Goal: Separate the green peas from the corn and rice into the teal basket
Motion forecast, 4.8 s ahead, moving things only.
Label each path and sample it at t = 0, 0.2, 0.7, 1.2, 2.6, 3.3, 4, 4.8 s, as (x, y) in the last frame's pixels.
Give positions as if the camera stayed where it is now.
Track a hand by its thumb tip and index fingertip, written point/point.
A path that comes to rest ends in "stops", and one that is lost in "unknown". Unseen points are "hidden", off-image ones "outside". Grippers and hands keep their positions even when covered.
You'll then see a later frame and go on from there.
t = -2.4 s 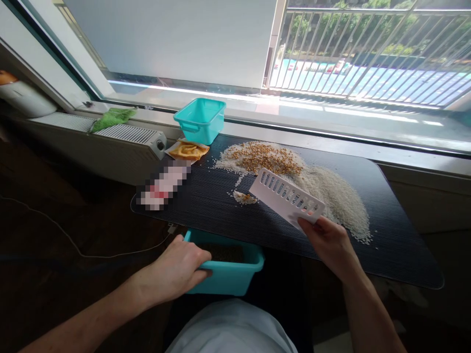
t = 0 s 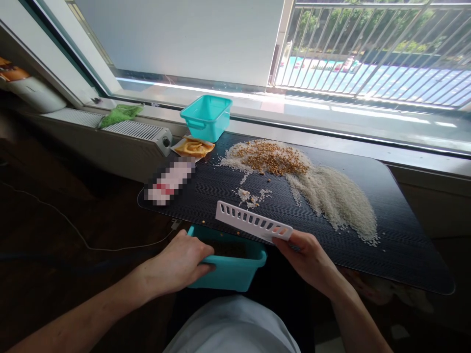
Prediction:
white slotted plastic divider: (252, 224) (247, 225) (256, 218) (290, 210) (284, 201) (281, 208) (279, 209) (272, 229)
teal basket with green peas: (225, 260) (223, 259) (212, 257) (235, 265) (234, 264) (233, 264) stops
left hand: (211, 262)/(202, 269) (208, 262)/(199, 269) (198, 261)/(190, 270) (218, 266)/(210, 274) (218, 264)/(209, 272) stops
right hand: (274, 238)/(264, 238) (268, 240)/(259, 241) (278, 234)/(267, 232) (305, 232)/(296, 225) (295, 221)/(289, 215) (297, 228)/(289, 223) (295, 230)/(285, 226) (291, 250)/(281, 249)

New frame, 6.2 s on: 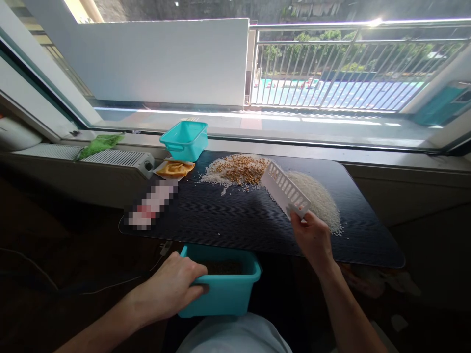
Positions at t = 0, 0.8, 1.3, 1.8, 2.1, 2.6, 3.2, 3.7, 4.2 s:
white slotted plastic divider: (284, 191) (262, 196) (266, 207) (271, 208) (267, 207) (266, 204) (264, 217) (243, 220) (200, 207)
teal basket with green peas: (219, 281) (225, 277) (225, 278) (225, 279) (225, 279) (224, 277) (222, 277) (212, 273) (189, 267)
left hand: (206, 281)/(195, 292) (210, 276)/(200, 286) (209, 277)/(201, 286) (209, 280)/(201, 288) (208, 281)/(201, 290) (207, 280)/(200, 288) (204, 280)/(198, 287) (195, 278)/(188, 286) (173, 276)/(167, 285)
right hand: (293, 210)/(288, 207) (275, 209)/(269, 208) (281, 223)/(274, 220) (284, 225)/(278, 222) (282, 222)/(276, 220) (279, 218)/(273, 216) (278, 232)/(272, 231) (259, 233)/(251, 232) (220, 209)/(214, 213)

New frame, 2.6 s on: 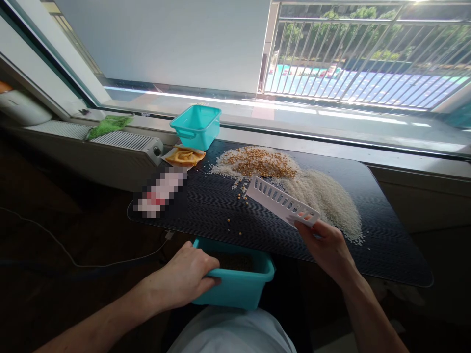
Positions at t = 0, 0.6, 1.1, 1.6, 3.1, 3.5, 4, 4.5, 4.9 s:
white slotted plastic divider: (281, 203) (279, 217) (256, 219) (210, 201) (264, 185) (267, 189) (264, 194) (261, 213) (262, 244)
teal basket with green peas: (232, 275) (230, 274) (219, 269) (197, 261) (215, 269) (216, 269) stops
left hand: (215, 276)/(207, 283) (212, 276)/(205, 281) (202, 273)/(195, 279) (180, 268)/(174, 276) (197, 271)/(191, 279) (198, 270)/(192, 279) (203, 271)/(196, 278) stops
right hand: (296, 221)/(288, 217) (295, 236)/(287, 234) (274, 235)/(265, 233) (231, 205)/(224, 207) (278, 198)/(272, 195) (283, 204)/(277, 203) (277, 209)/(271, 206) (278, 228)/(270, 228) (280, 259)/(272, 259)

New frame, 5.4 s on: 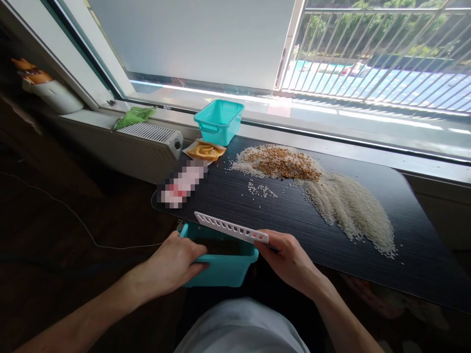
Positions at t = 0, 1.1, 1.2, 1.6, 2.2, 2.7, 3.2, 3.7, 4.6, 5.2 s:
white slotted plastic divider: (230, 229) (322, 205) (335, 202) (367, 198) (361, 199) (355, 192) (323, 196) (336, 215) (316, 258) (277, 250)
teal basket with green peas: (219, 257) (245, 276) (248, 277) (256, 278) (256, 278) (257, 277) (257, 276) (257, 277) (262, 280) (242, 272)
left hand: (206, 260)/(196, 269) (235, 269)/(224, 279) (237, 269)/(227, 280) (244, 270)/(234, 280) (246, 269)/(235, 278) (244, 268)/(234, 277) (243, 268)/(234, 276) (244, 269)/(235, 277) (247, 273)/(236, 280) (226, 270)/(218, 278)
right hand: (257, 240)/(251, 250) (331, 230)/(322, 214) (341, 229)/(331, 214) (369, 223)/(356, 219) (370, 219)/(360, 219) (361, 211)/(351, 210) (336, 217)/(326, 213) (350, 239)/(339, 230) (339, 286)/(327, 271) (305, 255)/(289, 252)

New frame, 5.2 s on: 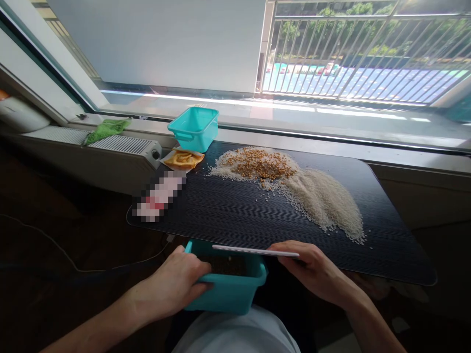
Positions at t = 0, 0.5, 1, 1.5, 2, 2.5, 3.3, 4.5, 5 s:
white slotted plastic divider: (255, 251) (305, 198) (295, 191) (291, 198) (296, 208) (285, 198) (212, 234) (302, 188) (285, 185)
teal basket with green peas: (224, 277) (231, 277) (232, 277) (231, 276) (231, 276) (228, 274) (198, 264) (228, 279) (229, 279)
left hand: (207, 278)/(200, 287) (215, 276)/(208, 286) (216, 274)/(210, 284) (216, 274)/(209, 284) (216, 274)/(208, 283) (213, 273)/(206, 282) (183, 269)/(176, 277) (211, 277)/(205, 288) (212, 277)/(207, 288)
right hand: (280, 252)/(266, 251) (313, 216)/(308, 211) (304, 210)/(299, 203) (302, 217)/(296, 212) (306, 229)/(299, 223) (298, 219)/(290, 212) (236, 241)/(228, 245) (309, 206)/(304, 203) (295, 203)/(289, 200)

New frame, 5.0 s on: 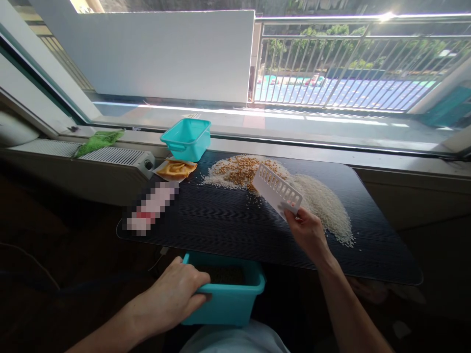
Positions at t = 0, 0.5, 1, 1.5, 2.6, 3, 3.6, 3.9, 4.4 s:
white slotted plastic divider: (276, 191) (264, 198) (254, 197) (222, 199) (229, 244) (244, 233) (271, 200) (269, 197) (265, 199)
teal basket with green peas: (222, 290) (225, 291) (225, 290) (215, 286) (205, 280) (209, 282) (216, 285) stops
left hand: (205, 289)/(200, 301) (207, 291)/(201, 301) (207, 293)/(200, 299) (196, 288)/(191, 297) (189, 282)/(181, 290) (192, 284)/(184, 294) (198, 286)/(190, 298) stops
right hand: (286, 209)/(280, 206) (279, 213)/(272, 209) (272, 211)/(264, 206) (245, 206)/(236, 203) (250, 240)/(240, 240) (264, 240)/(255, 240) (282, 217)/(277, 212) (280, 213)/(275, 209) (278, 215)/(272, 211)

